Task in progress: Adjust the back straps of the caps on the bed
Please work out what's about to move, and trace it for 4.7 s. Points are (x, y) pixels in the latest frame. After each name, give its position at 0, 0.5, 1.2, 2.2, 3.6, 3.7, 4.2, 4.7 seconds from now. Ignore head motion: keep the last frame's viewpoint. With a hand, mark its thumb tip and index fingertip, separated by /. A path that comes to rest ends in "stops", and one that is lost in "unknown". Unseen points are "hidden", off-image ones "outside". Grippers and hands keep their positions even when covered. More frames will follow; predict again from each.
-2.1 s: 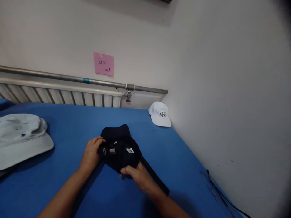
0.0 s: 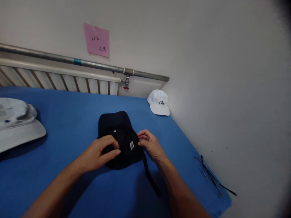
dark navy baseball cap: (120, 139) (111, 140) (111, 139) (113, 139) (116, 140) stops
left hand: (119, 150)/(117, 151) (127, 144)/(124, 149) (123, 142)/(119, 143) (126, 149)/(123, 142) (133, 162)/(140, 154) (131, 154)/(136, 151) (132, 162)/(134, 160) unknown
right hand: (139, 143)/(138, 136) (129, 154)/(128, 146) (130, 143)/(128, 143) (129, 147)/(129, 148) (137, 140)/(134, 140) (136, 139)/(134, 140) (117, 165)/(111, 157) (121, 161)/(117, 160)

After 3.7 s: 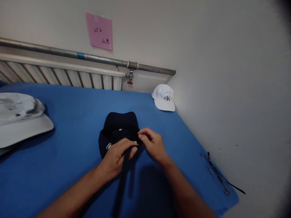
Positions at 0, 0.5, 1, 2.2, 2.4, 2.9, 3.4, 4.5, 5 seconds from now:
left hand: (135, 149)/(140, 146) (136, 157)/(138, 155) unknown
right hand: (140, 134)/(138, 135) (122, 159)/(116, 151) (126, 156)/(121, 154) (131, 142)/(130, 142) (132, 141)/(131, 142) (126, 147)/(130, 149) (129, 143)/(132, 143) (128, 150)/(130, 153) (127, 152)/(129, 154)

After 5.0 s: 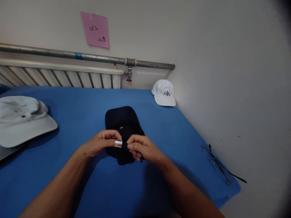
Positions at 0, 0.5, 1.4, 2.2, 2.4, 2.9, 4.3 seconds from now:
left hand: (121, 143)/(120, 143) (121, 143)/(120, 144) (122, 143)/(122, 144) (118, 139)/(117, 138) (120, 139)/(118, 139) (123, 140)/(121, 143) (122, 146)/(117, 144)
right hand: (128, 146)/(129, 148) (127, 147)/(128, 149) (129, 151)/(127, 143) (135, 147)/(131, 138) (137, 143)/(133, 137) (136, 144)/(133, 142) (125, 152)/(125, 147)

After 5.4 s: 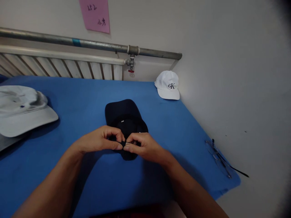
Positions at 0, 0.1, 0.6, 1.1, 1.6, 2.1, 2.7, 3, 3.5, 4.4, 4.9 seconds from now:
left hand: (122, 147)/(120, 147) (123, 144)/(121, 143) (121, 142)/(124, 139) (122, 142)/(122, 140) (123, 144)/(126, 143) (122, 135)/(127, 130) (125, 136)/(127, 128) (126, 137)/(128, 129) (128, 138)/(129, 131) (127, 136)/(127, 129) (126, 135)/(127, 130)
right hand: (124, 148)/(128, 149) (125, 146)/(129, 147) (135, 138)/(135, 141) (127, 139)/(123, 138) (131, 135)/(132, 136) (130, 136)/(129, 136) (132, 137)/(132, 140) (132, 138)/(131, 141) (132, 140)/(128, 143) (130, 140)/(129, 132) (140, 135)/(135, 133)

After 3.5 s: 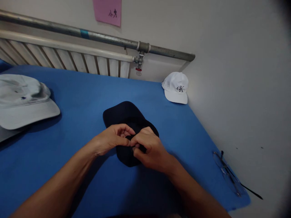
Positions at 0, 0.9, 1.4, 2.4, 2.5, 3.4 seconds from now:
dark navy baseball cap: (130, 128) (131, 129) (132, 130) (132, 132) (132, 131) (135, 135)
left hand: (133, 143)/(134, 135) (131, 141)/(132, 133) (131, 140)/(131, 134) (138, 150)/(134, 154) (138, 149)/(133, 153) (142, 146)/(140, 152)
right hand: (137, 146)/(133, 149) (135, 145)/(133, 136) (145, 140)/(140, 138) (149, 138)/(147, 138) (151, 134)/(149, 133) (158, 124)/(153, 124)

